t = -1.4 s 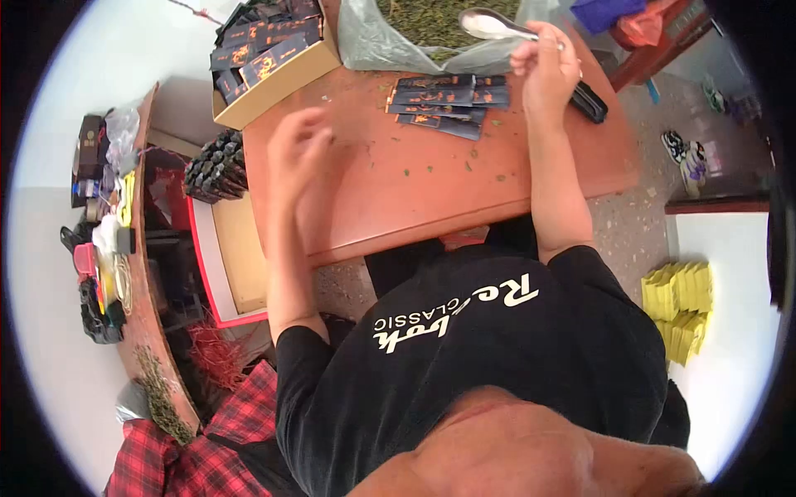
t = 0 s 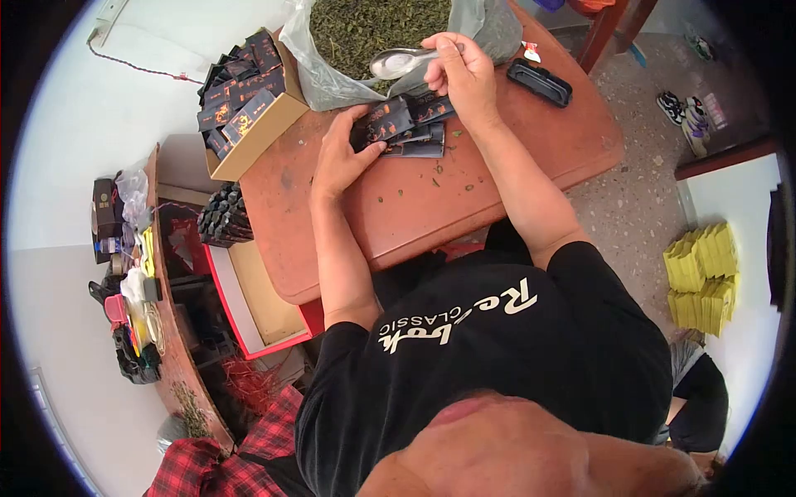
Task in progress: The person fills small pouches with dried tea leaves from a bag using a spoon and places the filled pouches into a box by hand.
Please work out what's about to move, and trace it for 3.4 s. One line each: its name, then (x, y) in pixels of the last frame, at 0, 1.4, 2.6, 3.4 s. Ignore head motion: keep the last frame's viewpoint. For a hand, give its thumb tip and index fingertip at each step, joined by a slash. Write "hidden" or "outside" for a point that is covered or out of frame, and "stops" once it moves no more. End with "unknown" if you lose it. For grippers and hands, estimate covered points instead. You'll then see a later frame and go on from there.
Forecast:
metal spoon: (410, 60) hidden (367, 117) (358, 113)
small black pouch with orange print: (387, 121) (359, 126) (350, 137) (347, 136)
left hand: (382, 144)/(365, 111) (369, 143)/(345, 114) (359, 145)/(340, 121) (356, 143)/(331, 119)
right hand: (443, 40)/(424, 47) (391, 81)/(386, 94) (385, 96)/(381, 110) (382, 102)/(377, 108)

